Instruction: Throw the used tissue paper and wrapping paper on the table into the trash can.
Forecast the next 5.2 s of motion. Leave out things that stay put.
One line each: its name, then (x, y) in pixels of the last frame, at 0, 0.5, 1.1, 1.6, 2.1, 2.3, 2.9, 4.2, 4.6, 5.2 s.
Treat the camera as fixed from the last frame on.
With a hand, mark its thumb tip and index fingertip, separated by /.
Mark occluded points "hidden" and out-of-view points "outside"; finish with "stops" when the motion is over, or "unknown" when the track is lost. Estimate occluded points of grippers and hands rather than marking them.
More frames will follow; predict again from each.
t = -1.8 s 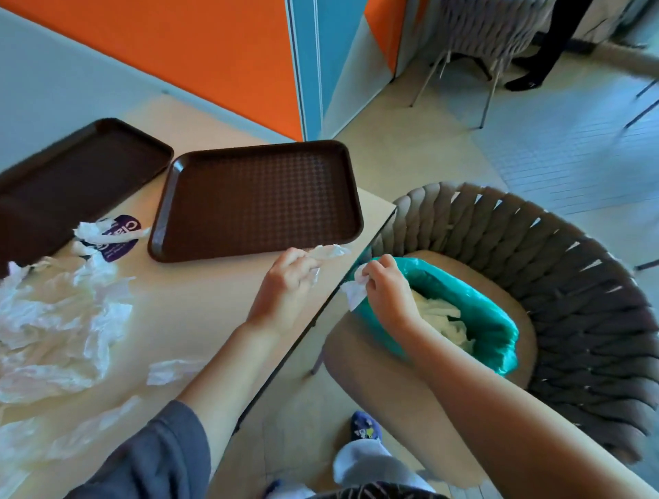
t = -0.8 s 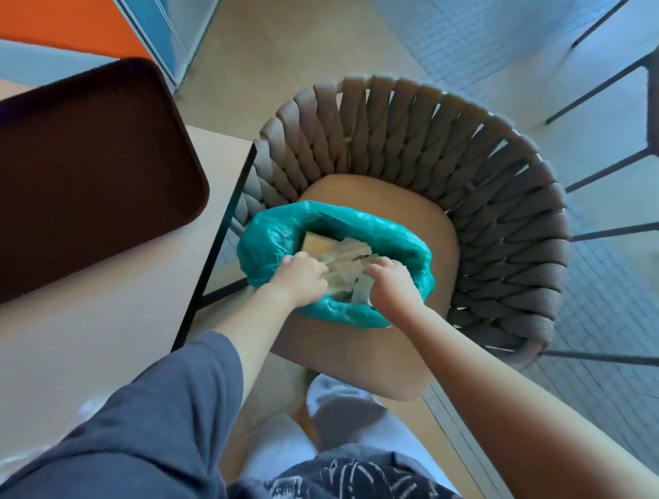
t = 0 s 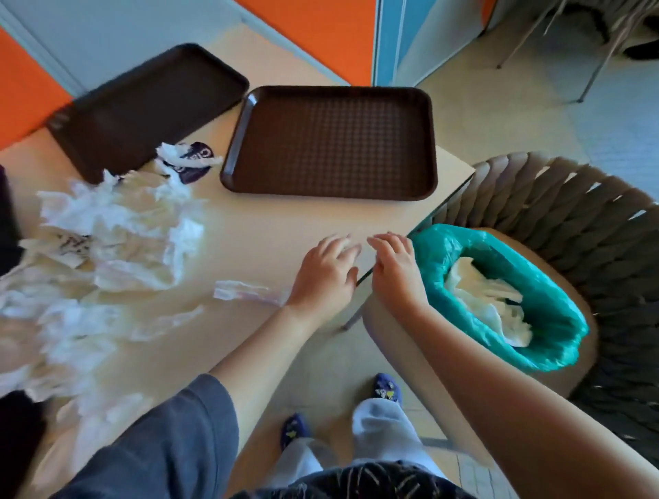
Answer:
thin white tissue strip: (167, 324) (167, 324) (166, 315) (247, 314) (340, 270) (387, 264) (483, 287) hidden hidden hidden
short white tissue strip: (247, 292) (247, 292) (243, 307) (291, 299) (378, 266) (432, 272) (514, 310) hidden hidden hidden
small white tissue piece: hidden (95, 430) (95, 430) (95, 430) (95, 430) (95, 430) (95, 430) (95, 430) (95, 430) (99, 412)
left hand: (351, 270)/(355, 252) (212, 341)/(219, 311) (184, 346)/(190, 336) (225, 330)/(236, 321) (327, 264)/(332, 250) (377, 271)/(381, 270) (489, 273)/(497, 265) (195, 329)/(196, 309) (61, 389)/(75, 368) (82, 440)/(83, 443)
right hand: (381, 258)/(371, 236) (256, 313)/(241, 282) (255, 326)/(255, 334) (309, 322)/(299, 314) (393, 276)/(389, 264) (454, 279)/(450, 261) (535, 302)/(536, 301) (240, 308)/(243, 291) (113, 384)/(132, 355) (132, 408)/(135, 403)

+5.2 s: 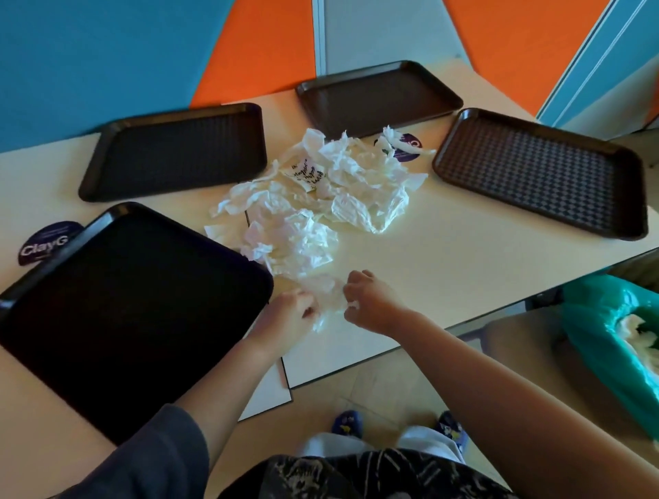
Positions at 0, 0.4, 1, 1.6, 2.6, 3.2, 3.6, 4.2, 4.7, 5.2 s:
crumpled white tissue scrap: (314, 307) (369, 268) (487, 277) outside outside hidden hidden hidden hidden hidden
small white tissue piece: (338, 296) (412, 288) (538, 277) outside outside hidden hidden hidden hidden hidden
crumpled white tissue: (286, 252) (286, 252) (286, 252) (286, 252) (286, 252) (286, 252) (286, 252) (304, 267) (327, 238) (369, 219)
long white tissue strip: (317, 242) (317, 242) (317, 242) (317, 242) (317, 242) (317, 242) (317, 242) (329, 261) (374, 241) (438, 240)
left hand: (314, 312)/(314, 315) (361, 291)/(351, 295) (462, 286)/(477, 288) outside outside (458, 242)/(464, 232) (323, 262)/(328, 249) (303, 307)/(314, 304) (321, 264)/(325, 260) (352, 229)/(374, 209)
right hand: (351, 307)/(351, 305) (425, 292)/(432, 293) (555, 295)/(547, 281) outside outside (503, 233)/(497, 223) (358, 250)/(354, 233) (348, 263)/(339, 249) (406, 256)/(392, 234) (459, 232)/(444, 225)

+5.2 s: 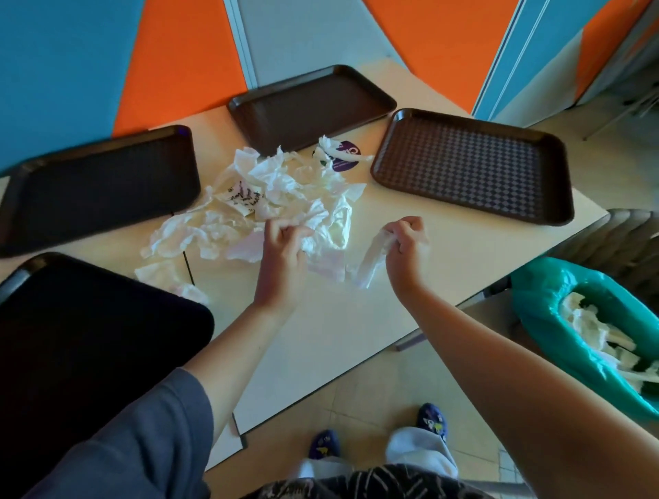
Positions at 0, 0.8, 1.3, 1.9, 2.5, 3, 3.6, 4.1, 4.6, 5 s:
crumpled white tissue: (304, 242) (488, 219) (531, 226) outside (599, 335) (620, 316) hidden hidden hidden hidden
long white tissue strip: (377, 253) (541, 252) (610, 298) (641, 356) (600, 356) hidden hidden hidden hidden hidden
torn white tissue piece: hidden (316, 273) (316, 273) (316, 273) (316, 273) (316, 273) (316, 273) (325, 284) (321, 297) (339, 275)
thin white tissue scrap: hidden hidden hidden hidden hidden hidden hidden hidden (346, 251) (378, 259)
left hand: (286, 255)/(307, 232) (499, 253)/(500, 250) (547, 267)/(541, 269) (641, 312)/(649, 308) (605, 336)/(577, 331) (602, 307)/(602, 304) (468, 258)/(470, 245) (329, 290)/(323, 275) (321, 308)/(329, 287) (338, 273)/(345, 268)
right hand: (395, 243)/(381, 236) (568, 245)/(555, 239) (631, 288)/(633, 274) outside/(658, 359) (610, 363)/(598, 358) (643, 324)/(642, 326) (506, 233)/(502, 224) (359, 255)/(351, 233) (357, 266)/(349, 262) (404, 266)/(395, 256)

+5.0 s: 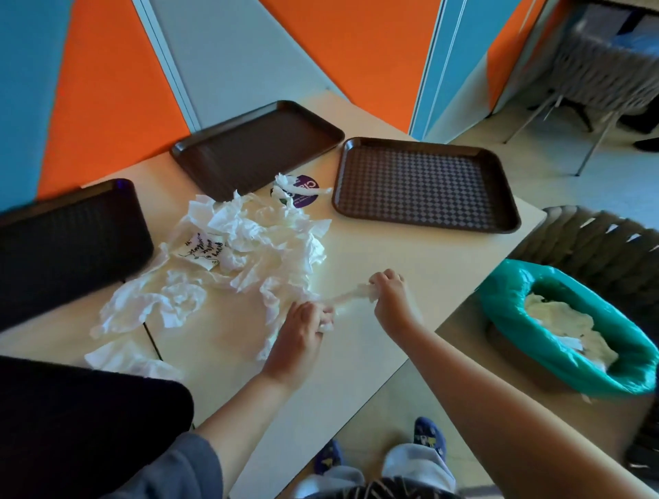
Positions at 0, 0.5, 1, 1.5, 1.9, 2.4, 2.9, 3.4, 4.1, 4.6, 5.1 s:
torn white tissue piece: (323, 321) (394, 314) (477, 287) (584, 300) (587, 311) (600, 310) stops
thin white tissue scrap: (358, 294) (443, 303) (528, 298) (629, 340) (626, 340) hidden hidden hidden hidden hidden hidden
twisted white tissue strip: hidden (276, 332) (276, 332) (276, 332) (276, 332) (276, 332) (276, 332) (285, 326) (314, 333) (410, 313) (542, 292)
tiny white tissue scrap: hidden hidden hidden hidden hidden hidden hidden (317, 304) (372, 281) (477, 290) (580, 301)
left hand: (322, 321)/(329, 315) (402, 308)/(400, 297) (495, 282)/(488, 284) (602, 298)/(598, 292) (578, 299)/(596, 296) (534, 276)/(541, 274) (378, 288)/(385, 272) (276, 344)/(291, 327) (314, 333)/(314, 327) (403, 326)/(405, 324) (542, 289)/(542, 286)
right hand: (385, 298)/(374, 289) (450, 291)/(447, 281) (525, 287)/(522, 300) (642, 343)/(625, 335) (643, 349)/(627, 327) (571, 290)/(557, 280) (404, 277)/(393, 266) (329, 321)/(319, 312) (371, 292)/(381, 309) (464, 287)/(475, 301) (581, 304)/(575, 306)

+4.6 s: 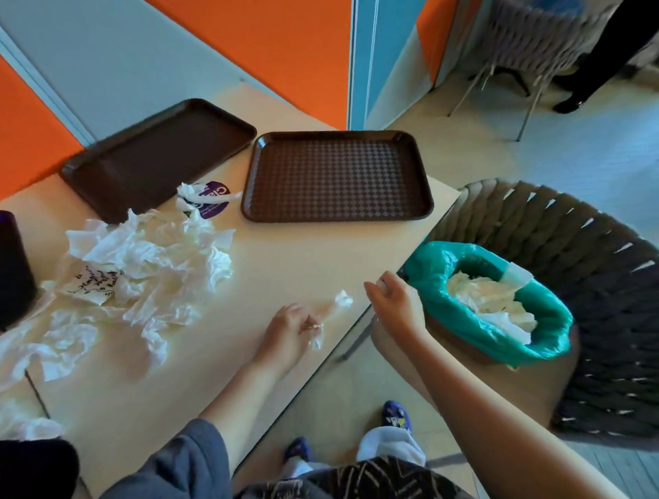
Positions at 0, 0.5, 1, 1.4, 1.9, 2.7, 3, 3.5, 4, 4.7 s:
twisted white tissue strip: (326, 315) (457, 273) (503, 294) (480, 307) hidden hidden hidden hidden hidden hidden
tiny white tissue scrap: (381, 285) (492, 277) (509, 314) (505, 322) hidden hidden hidden hidden hidden hidden
crumpled white paper wad: (206, 268) (206, 268) (206, 268) (206, 268) (206, 268) (206, 268) (208, 277) (231, 287) (289, 287) (371, 283)
left hand: (316, 330)/(316, 329) (451, 272)/(452, 269) (489, 290)/(490, 291) (478, 303)/(470, 311) (448, 274)/(453, 270) (200, 325)/(195, 296) (194, 335)/(195, 317) (214, 329)/(214, 328) (263, 314)/(263, 300) (361, 284)/(368, 262)
right hand: (369, 284)/(379, 296) (492, 280)/(488, 282) (508, 323)/(503, 327) (505, 324)/(499, 326) (483, 278)/(473, 272) (239, 285)/(222, 262) (214, 313)/(199, 284) (254, 302)/(252, 301) (318, 281)/(328, 289) (387, 274)/(375, 253)

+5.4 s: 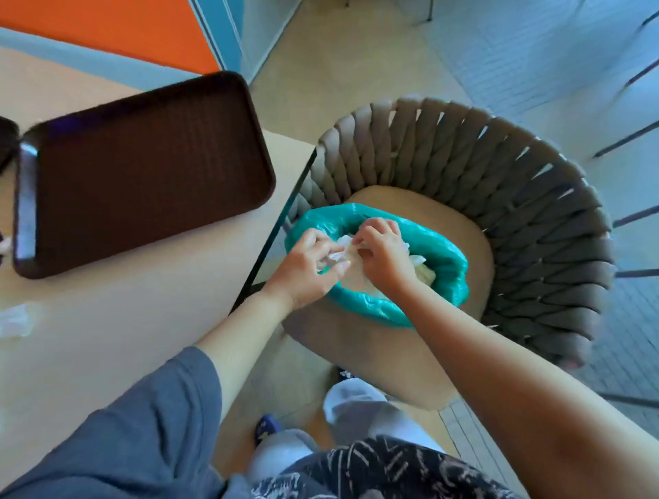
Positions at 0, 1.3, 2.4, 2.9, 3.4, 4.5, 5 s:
crumpled white paper wad: (350, 257) (405, 260) hidden hidden hidden hidden hidden
folded white tissue strip: (14, 321) (14, 321) outside outside (17, 430) (339, 247) (374, 253)
small white tissue piece: (19, 313) (19, 313) (19, 313) (52, 315) (98, 330) (377, 249) (395, 277)
left hand: (345, 265)/(343, 247) (300, 261)/(305, 246) outside (28, 433)/(36, 425) (81, 404)/(86, 387) (333, 251)/(333, 249) (359, 257)/(361, 262)
right hand: (362, 252)/(357, 247) (341, 240)/(336, 232) (11, 372)/outside (25, 354)/(25, 325) (108, 330)/(103, 326) (388, 249)/(384, 253) (399, 287)/(399, 287)

